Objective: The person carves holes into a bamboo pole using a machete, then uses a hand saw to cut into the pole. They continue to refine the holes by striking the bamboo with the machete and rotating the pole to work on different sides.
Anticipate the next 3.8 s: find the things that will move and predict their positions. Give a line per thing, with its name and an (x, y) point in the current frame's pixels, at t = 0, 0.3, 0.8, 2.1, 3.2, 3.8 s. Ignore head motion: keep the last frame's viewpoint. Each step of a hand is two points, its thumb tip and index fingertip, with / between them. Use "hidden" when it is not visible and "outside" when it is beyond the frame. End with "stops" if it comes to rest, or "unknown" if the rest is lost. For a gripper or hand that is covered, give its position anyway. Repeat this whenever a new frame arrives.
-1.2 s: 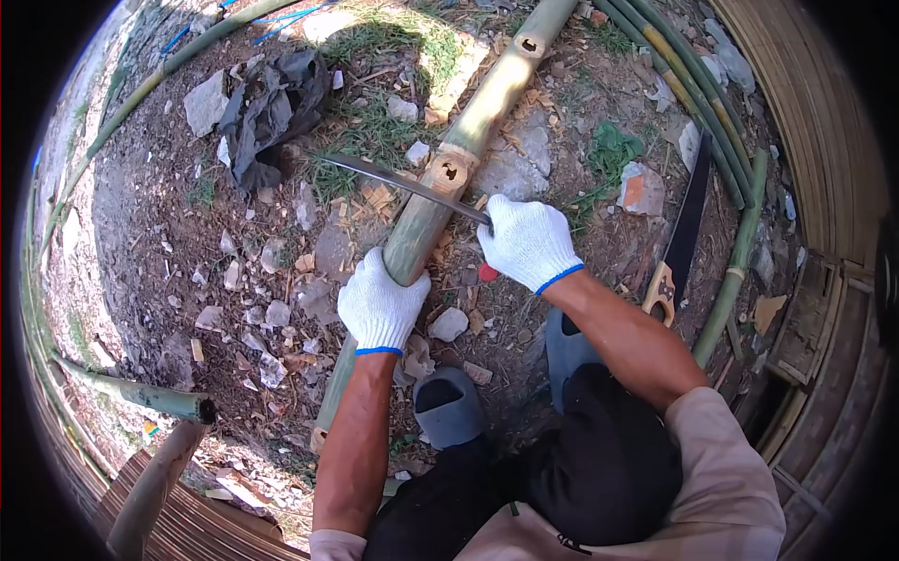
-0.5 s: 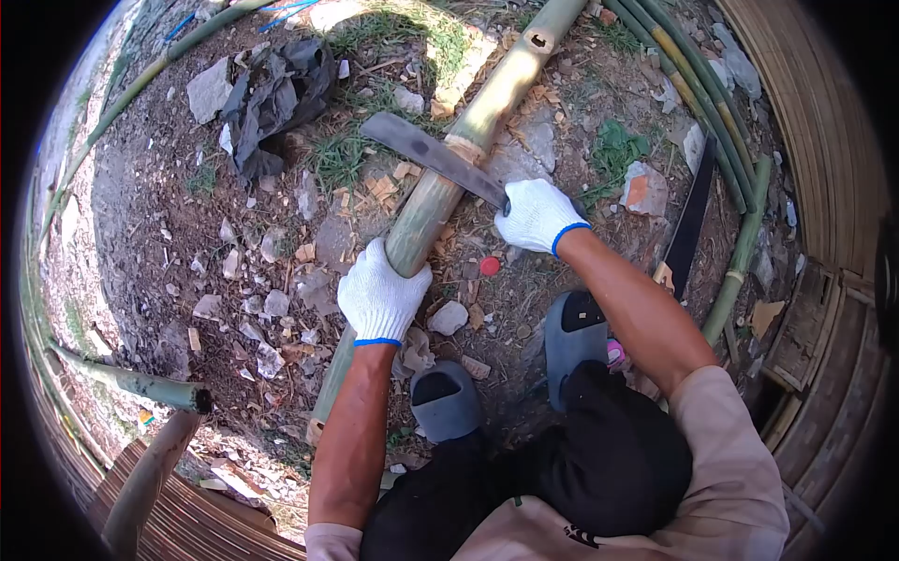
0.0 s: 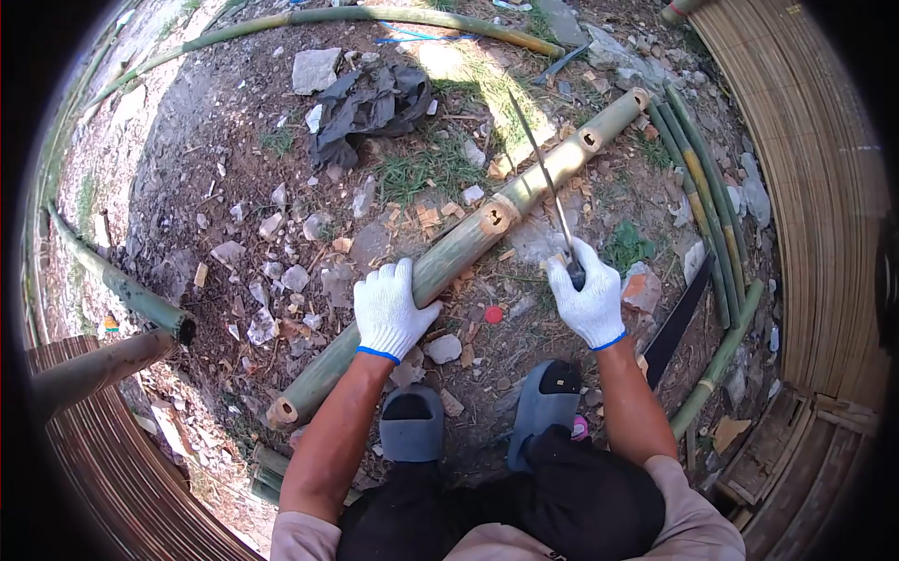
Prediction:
thick green bamboo pole with carved holes: (473, 236) (473, 235) (480, 231) (425, 235) (442, 245) (444, 248)
machete: (548, 182) (475, 209) (482, 213) (460, 235) (420, 232) (441, 220)
left hand: (436, 306)/(407, 267) (425, 307)/(401, 275) (424, 307)/(401, 272) (337, 333)/(314, 306) (360, 345)/(340, 320) (360, 345)/(338, 319)
right hand: (550, 263)/(563, 239) (504, 268)/(531, 263) (503, 248)/(532, 263) (486, 292)/(490, 300) (443, 290)/(462, 303) (447, 288)/(461, 299)

